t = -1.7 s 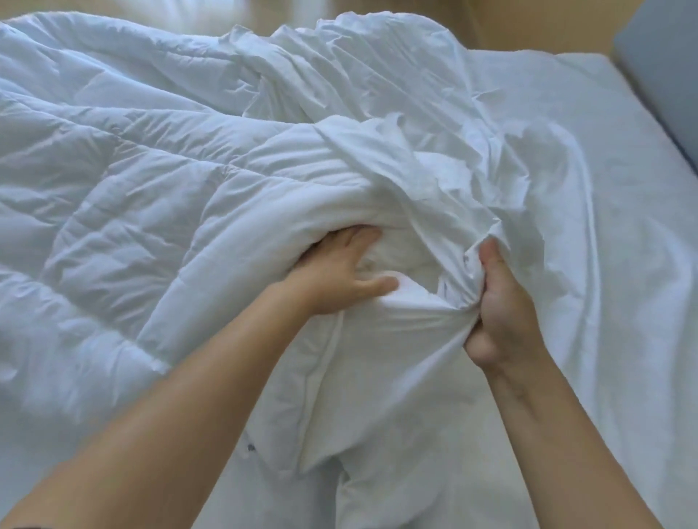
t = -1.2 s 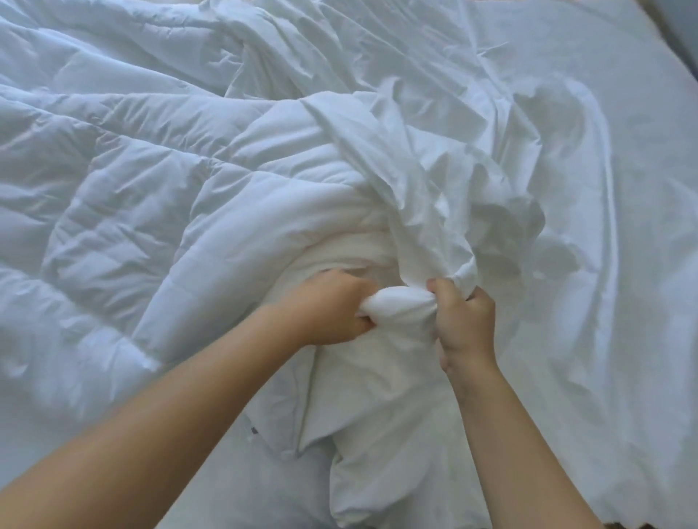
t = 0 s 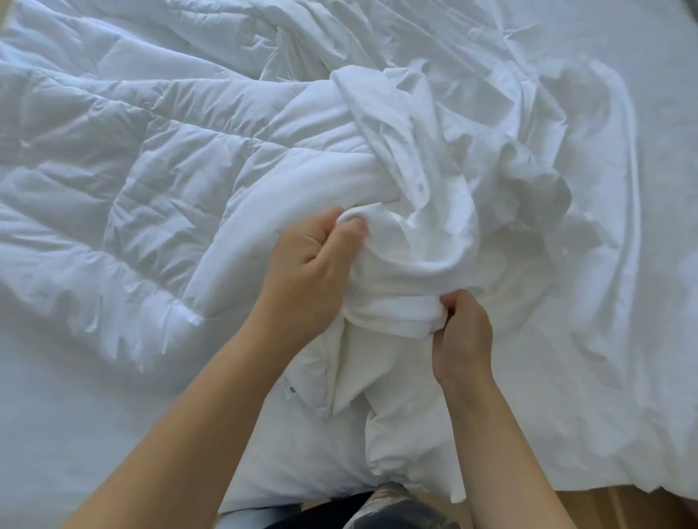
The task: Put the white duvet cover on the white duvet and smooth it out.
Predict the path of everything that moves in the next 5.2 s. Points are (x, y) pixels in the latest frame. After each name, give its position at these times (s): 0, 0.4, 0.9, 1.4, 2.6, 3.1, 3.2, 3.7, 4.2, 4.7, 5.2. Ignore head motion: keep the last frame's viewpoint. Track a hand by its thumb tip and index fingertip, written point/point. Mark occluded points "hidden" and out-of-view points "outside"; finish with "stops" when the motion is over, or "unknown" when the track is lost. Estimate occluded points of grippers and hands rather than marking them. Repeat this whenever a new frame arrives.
white duvet cover: (480, 218) (483, 223) (489, 238) (486, 264) (489, 240) (491, 229) (493, 226) (476, 192) (488, 190) (484, 186) (481, 181)
left hand: (356, 213)/(356, 258) (409, 395)/(372, 417) (374, 343)/(353, 330) outside/(372, 505) (411, 298)/(401, 307) (350, 232)/(384, 229) (359, 239)/(387, 242) (381, 267)/(394, 279) (383, 295)/(382, 291) (371, 305)/(377, 288) (371, 265)/(372, 271)
right hand: (438, 306)/(460, 311) (379, 309)/(380, 316) (481, 314)/(446, 283) (402, 393)/(391, 374) (486, 402)/(489, 385) (476, 314)/(450, 312) (487, 254)/(467, 256) (420, 199)/(421, 211) (419, 188)/(423, 212) (415, 193)/(414, 229) (412, 196)/(426, 218)

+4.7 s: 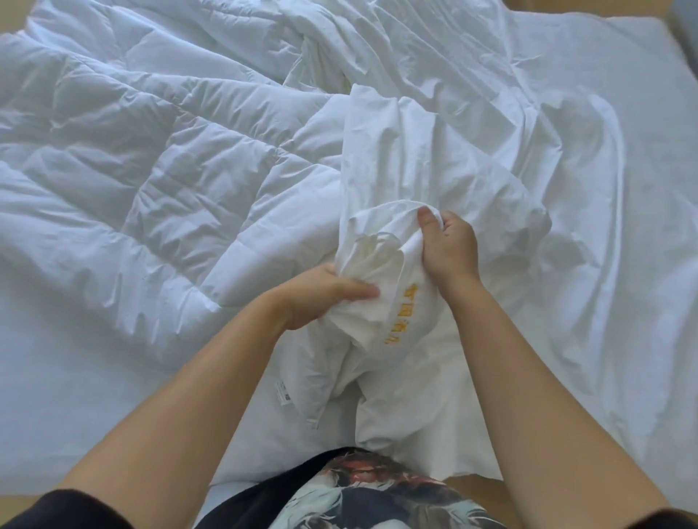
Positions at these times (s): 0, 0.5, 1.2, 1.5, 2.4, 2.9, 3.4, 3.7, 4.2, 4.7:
white duvet cover: (485, 202) (483, 197) (481, 199) (482, 205) (472, 224) (473, 233) (471, 238) (470, 230) (466, 209) (447, 203)
white quilted duvet: (191, 175) (191, 175) (191, 175) (191, 175) (186, 186) (184, 168) (166, 171) (165, 171) (143, 152) (131, 157)
left hand: (381, 295)/(385, 282) (382, 262)/(382, 267) (391, 243)/(395, 256) (407, 287)/(399, 282) (324, 308)/(318, 308) (354, 212)/(357, 212) (342, 342)/(359, 270) (332, 272)/(362, 272) (330, 265)/(326, 276) (333, 252)/(346, 250)
right hand: (425, 203)/(421, 233) (422, 205)/(432, 225) (400, 221)/(403, 236) (409, 239)/(422, 267) (379, 315)/(369, 319) (350, 348)/(345, 325) (357, 299)/(366, 291) (374, 289)/(380, 281) (348, 279)/(349, 241) (329, 265)/(318, 231)

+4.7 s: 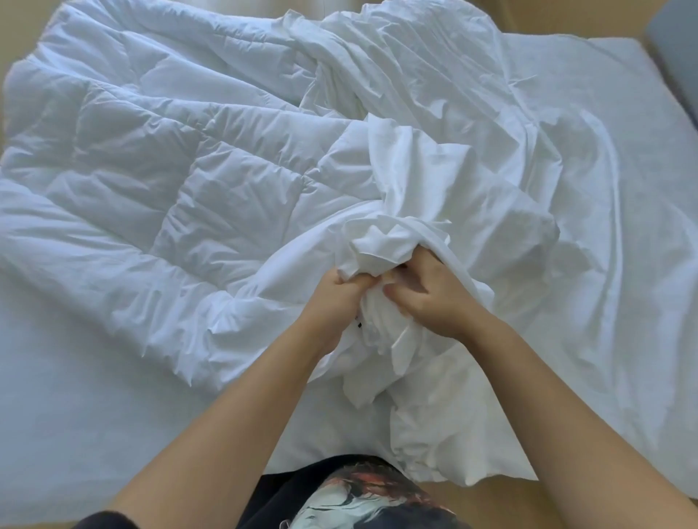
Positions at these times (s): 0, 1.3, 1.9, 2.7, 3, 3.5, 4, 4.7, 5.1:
white duvet cover: (491, 224) (493, 222) (491, 212) (495, 219) (491, 221) (479, 226) (461, 243) (455, 253) (452, 247)
white quilted duvet: (207, 191) (199, 189) (202, 188) (210, 199) (207, 196) (190, 209) stops
left hand: (380, 270)/(393, 268) (364, 264)/(359, 266) (374, 295)/(386, 287) (373, 289)/(382, 271) (353, 280)/(356, 270) (326, 307)/(289, 278) (324, 300)/(336, 308) (287, 315)/(285, 334) (319, 342)/(315, 364)
right hand: (380, 282)/(368, 251) (391, 251)/(418, 294) (391, 260)/(393, 253) (373, 311)/(376, 279) (380, 307)/(396, 306) (361, 311)/(368, 304) (304, 341)/(293, 319) (339, 296)/(336, 304) (303, 303)/(328, 289)

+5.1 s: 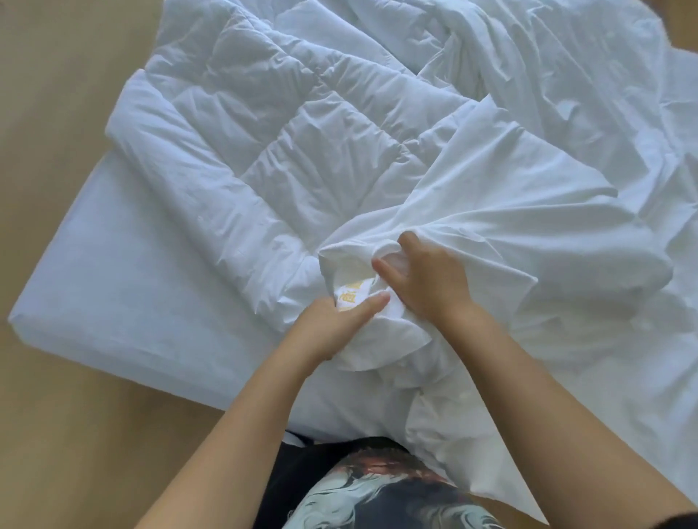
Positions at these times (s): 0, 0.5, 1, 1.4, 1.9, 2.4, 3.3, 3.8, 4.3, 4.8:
white duvet cover: (556, 240) (546, 245) (543, 244) (561, 234) (441, 503) (275, 471) (358, 327) (454, 223) (396, 180) (288, 154)
white quilted duvet: (300, 131) (300, 131) (300, 131) (296, 114) (94, 103) (100, 126) (209, 176) (186, 130) stops
left hand: (387, 291)/(371, 314) (371, 301)/(364, 329) (374, 288)/(369, 290) (340, 262)/(322, 264) outside outside (129, 404)/(126, 388) (328, 251)/(326, 262) (293, 206)/(307, 206) (170, 181)/(195, 190)
right hand: (377, 254)/(403, 250) (371, 271)/(393, 284) (384, 264)/(397, 260) (382, 257)/(417, 211) (254, 314)/(287, 297) (121, 395)/(122, 391) (186, 399)/(196, 376) (348, 213)/(367, 209) (334, 157)/(326, 141) (197, 145)/(191, 147)

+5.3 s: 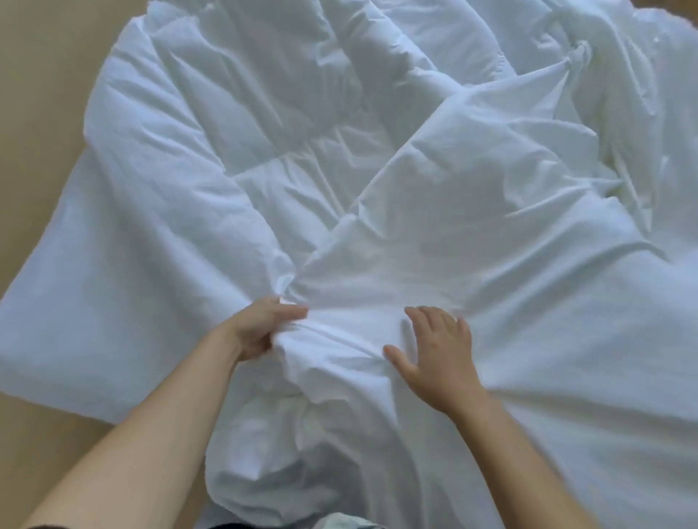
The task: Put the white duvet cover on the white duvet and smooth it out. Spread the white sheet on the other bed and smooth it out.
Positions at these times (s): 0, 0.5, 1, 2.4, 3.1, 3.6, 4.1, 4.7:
white duvet cover: (523, 273) (521, 319) (642, 92) stops
left hand: (308, 316)/(318, 310) (286, 312)/(274, 310) outside outside outside outside outside outside/(640, 19)
right hand: (388, 342)/(406, 308) (346, 358)/(348, 320) (69, 378)/(98, 336) outside outside outside outside outside/(601, 4)

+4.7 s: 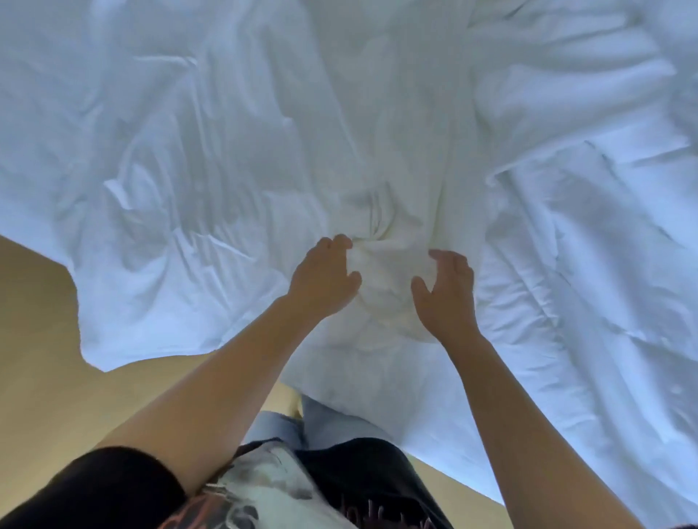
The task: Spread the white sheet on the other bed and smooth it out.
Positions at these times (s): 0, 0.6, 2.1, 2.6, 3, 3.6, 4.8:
white duvet cover: (316, 175) (352, 122) (341, 84) (388, 108) (453, 149) (523, 195) (598, 222)
left hand: (353, 268)/(348, 244) (314, 195)/(321, 175) (227, 136)/(234, 124) (376, 266)/(422, 187) (432, 227)/(443, 216) (550, 321)/(570, 279) (525, 283)/(538, 263)
right hand: (414, 277)/(431, 252) (378, 213)/(380, 213) (483, 263)/(481, 266) (462, 261)/(463, 273) (535, 295)/(522, 284) (604, 337)/(592, 332) (664, 378)/(642, 379)

